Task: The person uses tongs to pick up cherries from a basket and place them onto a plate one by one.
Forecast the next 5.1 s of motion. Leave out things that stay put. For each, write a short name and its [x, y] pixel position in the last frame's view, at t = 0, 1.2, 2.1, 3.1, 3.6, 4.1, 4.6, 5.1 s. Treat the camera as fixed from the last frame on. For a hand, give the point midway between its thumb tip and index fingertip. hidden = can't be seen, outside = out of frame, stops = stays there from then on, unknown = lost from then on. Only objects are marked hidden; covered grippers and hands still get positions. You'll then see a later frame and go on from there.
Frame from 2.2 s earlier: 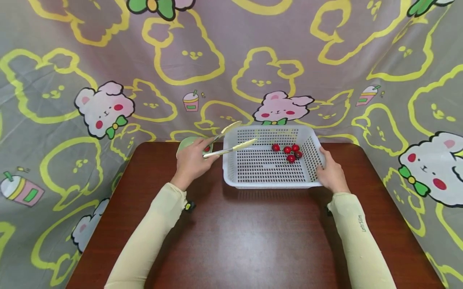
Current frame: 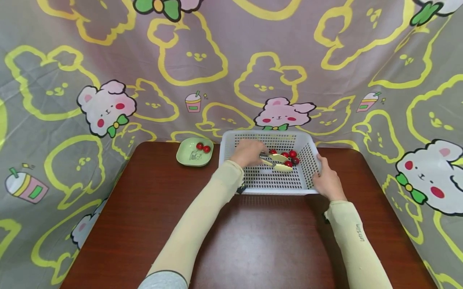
metal tongs with pale yellow tips: [272, 161] [271, 158] [264, 156] [250, 155] [242, 157] [231, 157] [217, 158] [202, 156]
red cherry: [288, 164] [291, 161] [287, 157] [279, 152] [271, 151] [262, 150] [248, 149] [230, 144]
left hand: [266, 160] [265, 157] [257, 156] [243, 157] [235, 159] [224, 162] [210, 163] [194, 161]

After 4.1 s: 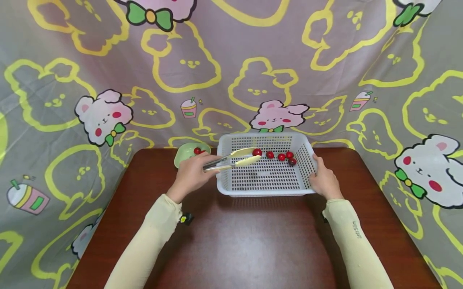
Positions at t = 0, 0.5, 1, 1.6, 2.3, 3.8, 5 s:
metal tongs with pale yellow tips: [228, 160] [214, 162] [199, 160] [181, 157] [173, 156] [172, 158] [178, 149]
red cherry: [258, 153] [243, 151] [226, 147] [207, 143] [194, 143] [189, 148] [190, 151]
left hand: [221, 165] [207, 167] [191, 165] [174, 162] [164, 162] [165, 163] [171, 155]

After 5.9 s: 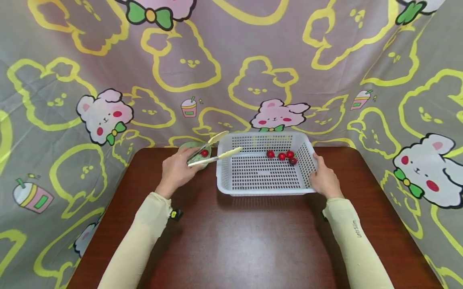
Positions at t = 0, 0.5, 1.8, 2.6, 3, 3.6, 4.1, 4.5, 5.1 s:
metal tongs with pale yellow tips: [209, 153] [230, 154] [266, 155] [276, 159] [275, 160] [275, 160] [275, 160] [273, 158] [267, 155]
left hand: [202, 157] [223, 157] [261, 154] [272, 159] [271, 158] [271, 160] [270, 160] [268, 158] [262, 155]

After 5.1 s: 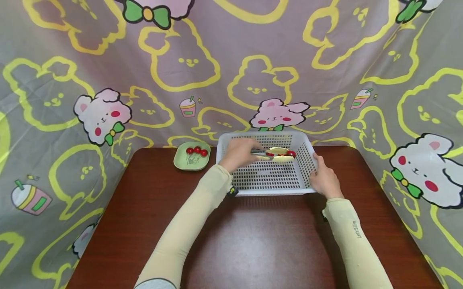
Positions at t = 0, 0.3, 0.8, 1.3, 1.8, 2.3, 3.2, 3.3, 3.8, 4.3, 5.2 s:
metal tongs with pale yellow tips: [267, 154] [262, 152] [255, 152] [246, 152] [238, 154] [233, 158] [222, 158] [220, 159] [208, 156] [194, 153] [176, 152]
dark red cherry: [292, 154] [287, 149] [282, 150] [275, 149] [268, 148] [264, 151] [254, 150] [252, 150] [239, 146] [223, 139] [202, 137]
left hand: [262, 155] [257, 153] [250, 154] [241, 154] [232, 156] [228, 161] [216, 162] [214, 163] [202, 161] [186, 158] [170, 156]

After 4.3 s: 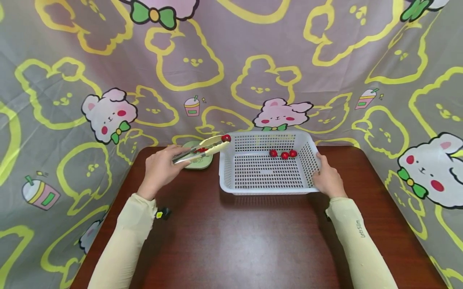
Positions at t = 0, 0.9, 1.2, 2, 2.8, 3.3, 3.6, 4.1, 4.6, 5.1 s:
metal tongs with pale yellow tips: [198, 152] [180, 151] [178, 153] [179, 158] [180, 160] [180, 161] [181, 161] [181, 157] [189, 150] [215, 152]
dark red cherry: [226, 138] [206, 136] [203, 139] [199, 152] [199, 153] hidden hidden hidden [200, 155] [200, 155]
left hand: [189, 156] [174, 155] [171, 157] [170, 163] [171, 165] [173, 166] [173, 166] [173, 162] [182, 154] [208, 157]

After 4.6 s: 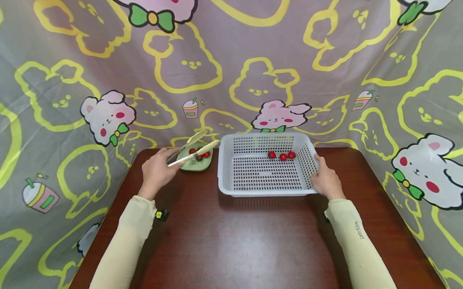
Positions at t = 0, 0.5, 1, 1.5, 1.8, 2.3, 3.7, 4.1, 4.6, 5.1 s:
metal tongs with pale yellow tips: [187, 152] [214, 154] [234, 155] [242, 154] [246, 154] [254, 156] [256, 156] [253, 156] [248, 154] [243, 155]
left hand: [181, 156] [207, 158] [227, 157] [238, 154] [244, 154] [251, 155] [251, 155] [247, 155] [245, 155] [239, 157]

